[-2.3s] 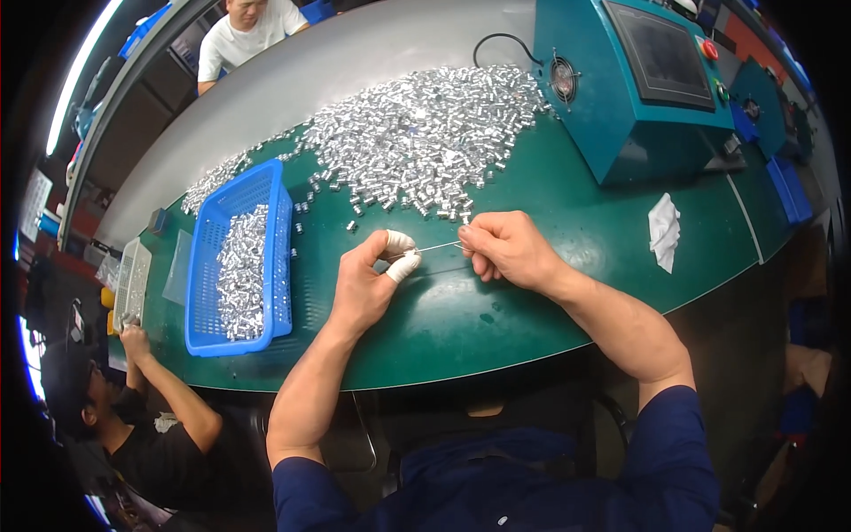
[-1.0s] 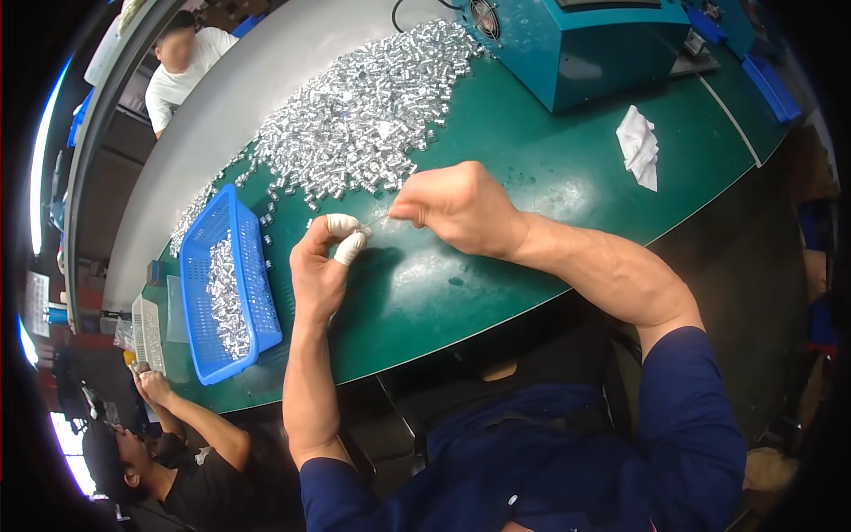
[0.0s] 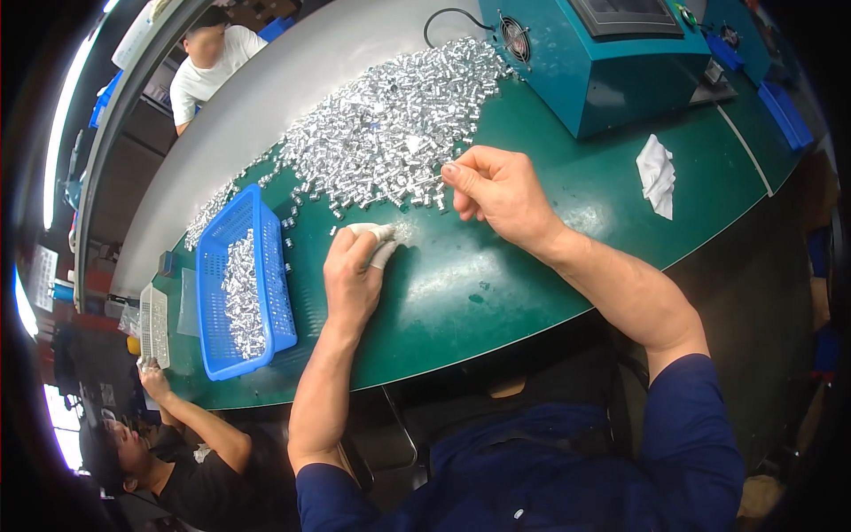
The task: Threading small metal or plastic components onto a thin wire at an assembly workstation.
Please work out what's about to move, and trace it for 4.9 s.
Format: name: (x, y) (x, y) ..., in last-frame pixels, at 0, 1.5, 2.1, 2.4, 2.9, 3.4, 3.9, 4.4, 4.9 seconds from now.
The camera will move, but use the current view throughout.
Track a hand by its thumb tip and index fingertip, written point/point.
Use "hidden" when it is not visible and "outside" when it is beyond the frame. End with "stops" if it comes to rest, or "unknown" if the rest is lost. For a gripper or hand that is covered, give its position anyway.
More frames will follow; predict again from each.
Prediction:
thin metal wire tool with looped end: (439, 174) (418, 215) (415, 234) (415, 223) (414, 222) (419, 226) (416, 222) (414, 227) (427, 241)
right hand: (443, 167)/(447, 186) (436, 202)/(441, 202) (428, 227)/(435, 230) (428, 209)/(431, 228) (431, 220)/(433, 206) (429, 221)/(433, 223) (425, 223)/(433, 227) (430, 227)/(423, 208) (432, 229)/(454, 245)

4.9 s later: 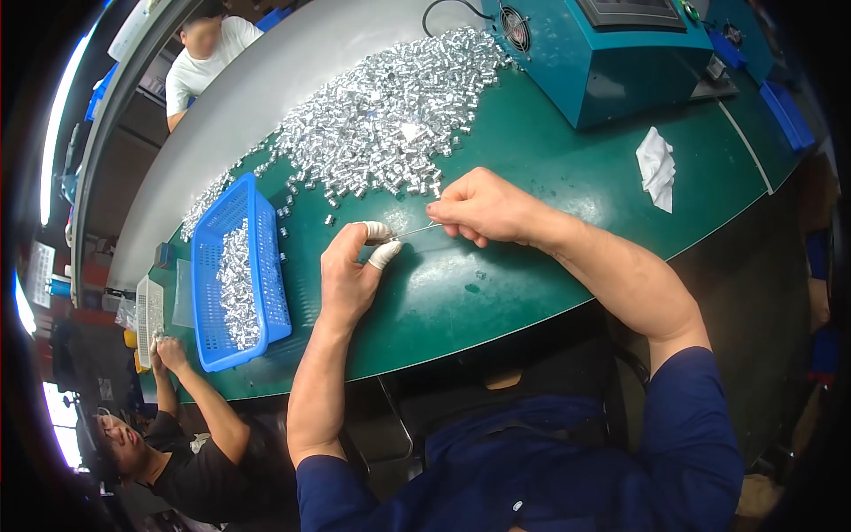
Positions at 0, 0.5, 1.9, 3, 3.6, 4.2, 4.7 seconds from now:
thin metal wire tool with looped end: (424, 229) (412, 220) (422, 219) (422, 210) (427, 215) (445, 150) (435, 165)
small silver metal component: (394, 238) (389, 234) (397, 232) hidden hidden hidden (380, 222)
left hand: (394, 244)/(384, 236) (390, 241)/(379, 233) (405, 239)/(389, 230) (401, 234)/(389, 226) (400, 236)/(388, 226) (346, 220)/(340, 213) (385, 232)/(381, 217)
right hand: (429, 216)/(451, 233) (429, 213)/(433, 211) (436, 213)/(438, 224) (441, 197)/(436, 194) (440, 199)/(441, 202) (460, 144)/(448, 145) (453, 153)/(441, 151)

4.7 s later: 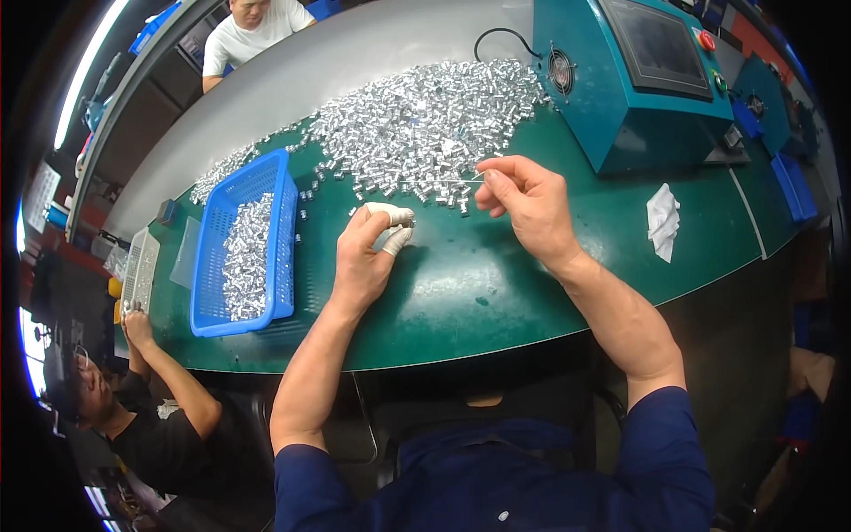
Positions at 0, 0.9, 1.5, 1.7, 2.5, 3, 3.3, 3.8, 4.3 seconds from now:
thin metal wire tool with looped end: (472, 181) (448, 209) (449, 214) (443, 221) (440, 225) (443, 223) (452, 229) (459, 221) (463, 218)
left hand: (409, 233)/(409, 218) (406, 239)/(400, 223) (408, 242)/(400, 228) (410, 244)/(401, 231) (418, 246)/(408, 235) (421, 240)/(414, 235) (427, 243)/(416, 235) stops
right hand: (491, 173)/(479, 169) (477, 192)/(473, 192) (470, 204)/(470, 201) (462, 214)/(464, 211) (461, 219)/(459, 212) (463, 226)/(459, 211) (471, 214)/(473, 230) (479, 211)/(473, 209) (477, 212)/(477, 218)

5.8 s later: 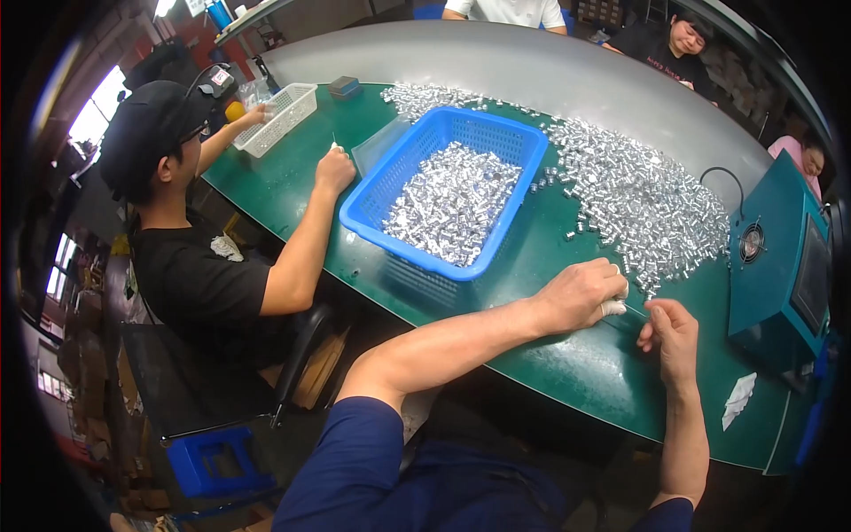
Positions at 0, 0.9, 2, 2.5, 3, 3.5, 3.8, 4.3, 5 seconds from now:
thin metal wire tool with looped end: (638, 313) (647, 306) (647, 302) (648, 308) (652, 309) (642, 315) (701, 292) (689, 292) (655, 282)
left hand: (619, 309)/(617, 296) (621, 297)/(623, 287) (608, 295)/(607, 283) (608, 306)/(610, 295) (606, 308)/(607, 298) (608, 309)/(611, 298) (592, 262)/(592, 254) (599, 295)/(609, 285) (501, 199)/(511, 178)
right hand: (653, 314)/(645, 313) (665, 311)/(660, 319) (654, 310)/(653, 305) (652, 315)/(661, 303) (653, 319)/(665, 298) (651, 319)/(652, 323) (709, 291)/(696, 307) (699, 293)/(684, 309) (676, 291)/(665, 303)

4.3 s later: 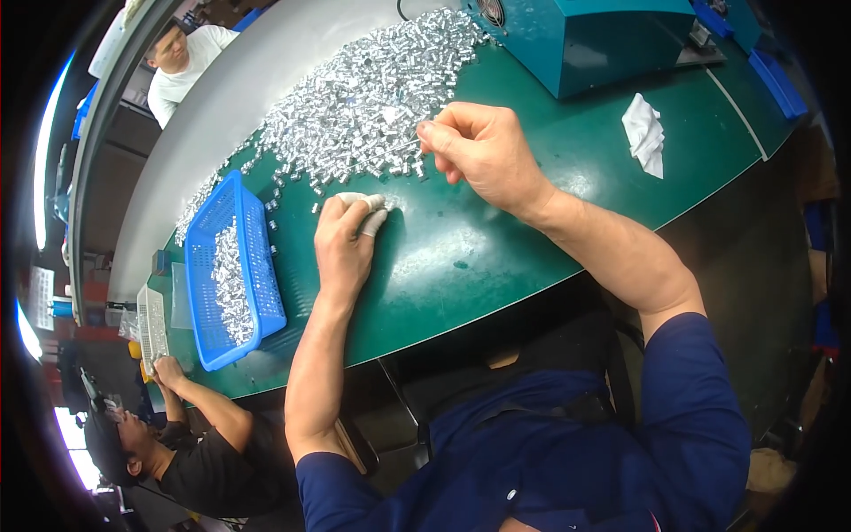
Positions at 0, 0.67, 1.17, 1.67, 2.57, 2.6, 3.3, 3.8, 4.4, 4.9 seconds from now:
thin metal wire tool with looped end: (412, 138) (379, 171) (384, 169) (382, 187) (388, 197) (389, 196) (385, 207) (395, 205) (383, 195) (399, 199)
small silver metal component: (315, 209) (315, 209) (327, 205) (349, 215) (356, 226) (357, 225) (363, 227) (368, 229) (349, 218) (359, 218)
left hand: (381, 219)/(377, 204) (232, 267)/(219, 251) (333, 213)/(326, 205) (353, 224)/(351, 202) (364, 235)/(360, 214) (364, 235)/(361, 214) (370, 237)/(363, 215) (374, 237)/(371, 217) (359, 226)/(355, 200) (362, 224)/(361, 204)
right hand: (421, 127)/(431, 154) (408, 149)/(419, 167) (409, 152)/(414, 163) (411, 175)/(414, 180) (415, 181)/(420, 185) (416, 183)/(421, 186) (412, 197)/(417, 198) (414, 199)/(420, 201) (414, 173)/(405, 181) (420, 176)/(422, 200)

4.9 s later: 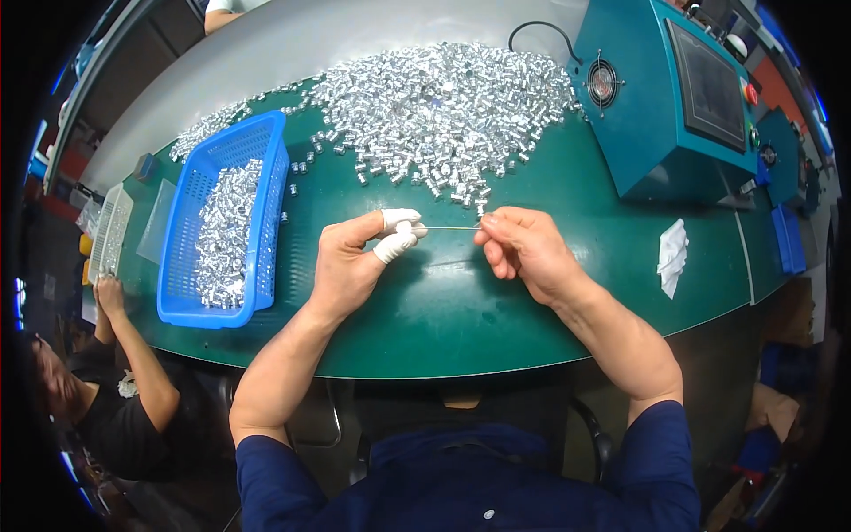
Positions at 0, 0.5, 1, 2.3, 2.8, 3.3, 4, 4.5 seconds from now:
left hand: (405, 235)/(411, 214) (414, 240)/(420, 223) stops
right hand: (487, 216)/(475, 238) (484, 219)/(481, 233) (479, 239)/(477, 225) (479, 221)/(473, 225) stops

